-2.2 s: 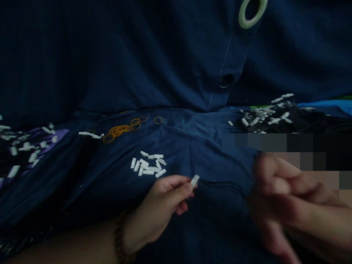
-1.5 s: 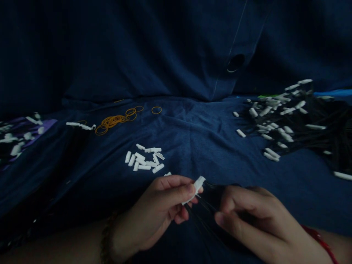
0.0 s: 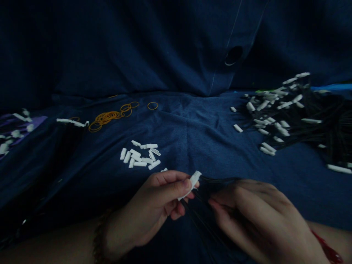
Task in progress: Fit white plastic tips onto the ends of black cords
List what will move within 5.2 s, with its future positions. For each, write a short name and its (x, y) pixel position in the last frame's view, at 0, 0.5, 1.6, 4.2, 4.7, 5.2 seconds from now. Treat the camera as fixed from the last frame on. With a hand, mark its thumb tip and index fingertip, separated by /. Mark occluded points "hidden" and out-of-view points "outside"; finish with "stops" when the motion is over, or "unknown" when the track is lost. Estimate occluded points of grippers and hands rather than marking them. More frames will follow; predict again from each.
bunch of black cords with white tips: (201, 192) (201, 192) (202, 193) (209, 192) (202, 194) (202, 195)
right hand: (218, 205)/(216, 213) (217, 204)/(218, 216) (217, 199)/(209, 192) unknown

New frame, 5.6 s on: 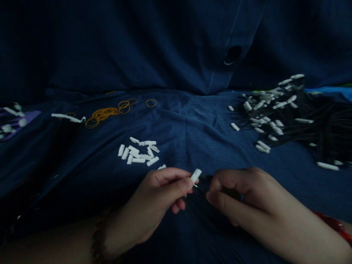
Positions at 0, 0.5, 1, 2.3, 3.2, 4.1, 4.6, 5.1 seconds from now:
bunch of black cords with white tips: (201, 189) (200, 190) (207, 184) (202, 204) (205, 209) (205, 211) (204, 207) (208, 213)
left hand: (194, 181)/(197, 184) (195, 182)/(198, 188) (193, 177)/(195, 179) (186, 196)/(191, 199) (189, 198)/(194, 199) (193, 202)/(196, 204) (189, 198)/(194, 202) (194, 203)/(199, 206)
right hand: (211, 198)/(215, 214) (204, 193)/(205, 205) (253, 211)/(236, 196) (262, 261)/outside (241, 257)/(210, 235) (220, 245)/(205, 241) unknown

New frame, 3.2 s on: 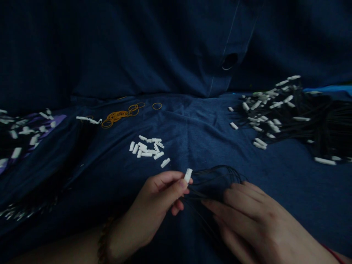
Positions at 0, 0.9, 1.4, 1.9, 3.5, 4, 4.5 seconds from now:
bunch of black cords with white tips: (201, 188) (202, 191) (201, 188) (203, 192) (199, 195) stops
left hand: (188, 179)/(193, 182) (191, 183)/(195, 187) (189, 180)/(193, 185) (193, 184)/(197, 187) (191, 184)/(198, 191) (192, 184)/(198, 190) (193, 186)/(198, 192)
right hand: (227, 218)/(205, 207) (213, 215)/(201, 213) unknown

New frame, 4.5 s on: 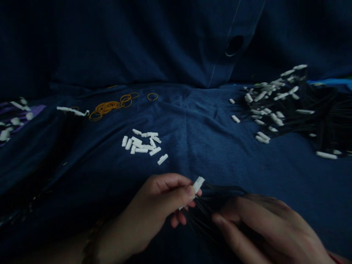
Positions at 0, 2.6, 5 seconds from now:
bunch of black cords with white tips: (203, 198) (203, 190) (208, 194)
left hand: (195, 187)/(200, 193) (191, 180)/(196, 183) (193, 183)/(197, 189)
right hand: (228, 216)/(224, 234) (234, 230)/(202, 215) (247, 216)/(241, 222)

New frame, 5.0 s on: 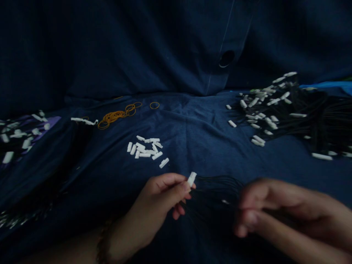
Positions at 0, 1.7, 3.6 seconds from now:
left hand: (191, 183)/(195, 188) (198, 195)/(200, 201) (189, 179)/(193, 182)
right hand: (236, 209)/(232, 215) (216, 211)/(215, 224) unknown

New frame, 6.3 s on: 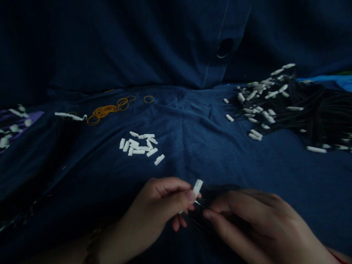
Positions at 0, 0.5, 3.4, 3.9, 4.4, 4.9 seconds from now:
left hand: (195, 194)/(197, 206) (195, 190)/(198, 202) (191, 183)/(195, 192) (194, 189)/(194, 206) (195, 188)/(196, 201) (195, 192)/(195, 206)
right hand: (220, 213)/(214, 224) (223, 217)/(215, 226) (231, 203)/(227, 212) (207, 210)/(206, 206) (216, 210)/(212, 215) (213, 214)/(215, 231)

